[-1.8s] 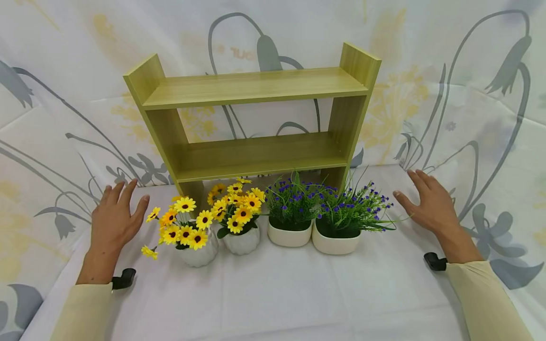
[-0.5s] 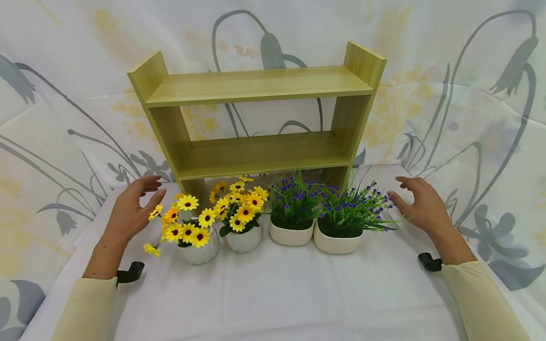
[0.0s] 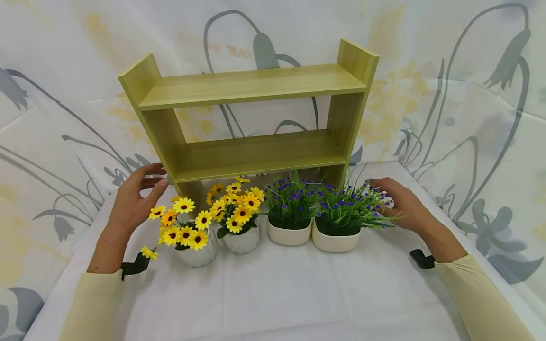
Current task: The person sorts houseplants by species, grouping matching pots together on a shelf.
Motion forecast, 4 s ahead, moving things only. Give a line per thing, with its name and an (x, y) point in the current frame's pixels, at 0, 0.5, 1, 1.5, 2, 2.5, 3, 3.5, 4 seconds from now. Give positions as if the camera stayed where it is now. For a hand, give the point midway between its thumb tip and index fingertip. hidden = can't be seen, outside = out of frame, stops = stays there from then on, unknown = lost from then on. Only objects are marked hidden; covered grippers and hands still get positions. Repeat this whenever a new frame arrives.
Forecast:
purple flower plant in cream oval pot: (337, 225) (337, 225) (337, 225) (338, 224) (344, 218) (352, 206) (357, 191) (360, 171) hidden
right hand: (375, 196) (365, 218) (349, 230) (343, 225) (350, 217) (360, 200) (366, 185) (370, 170) unknown

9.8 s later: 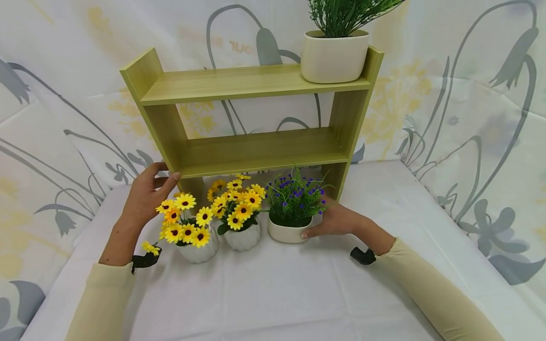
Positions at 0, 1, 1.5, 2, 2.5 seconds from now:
purple flower plant in cream oval pot: (291, 216) (295, 210) (301, 194) (307, 170) hidden
right hand: (301, 210) (301, 209) (309, 196) (321, 174) unknown

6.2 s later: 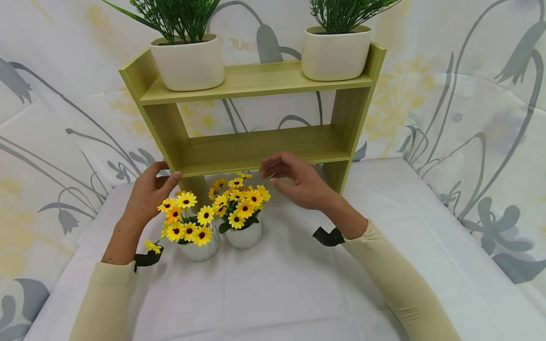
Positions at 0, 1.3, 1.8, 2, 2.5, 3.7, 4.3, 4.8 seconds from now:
yellow daisies in white ribbed pot: (241, 216) (241, 217) (241, 216) (243, 216) (253, 200) (305, 133) (318, 123) (321, 121)
right hand: (268, 173) (244, 221) (243, 222) (244, 221) (256, 204) (307, 140) (317, 126) (322, 122)

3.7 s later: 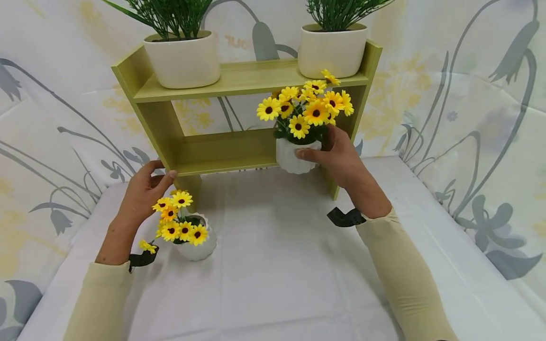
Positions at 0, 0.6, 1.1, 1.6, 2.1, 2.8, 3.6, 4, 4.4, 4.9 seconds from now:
yellow daisies in white ribbed pot: (301, 132) (314, 122) stops
yellow daisies in white ribbed pot: (191, 231) (191, 231) (191, 231) (191, 231) (191, 231) (191, 231) (190, 231) (191, 231) (190, 231) (192, 217)
right hand: (303, 138) (313, 124) (319, 121) (321, 127) (318, 143) (251, 186) (196, 228) (193, 231) (194, 231) (198, 217)

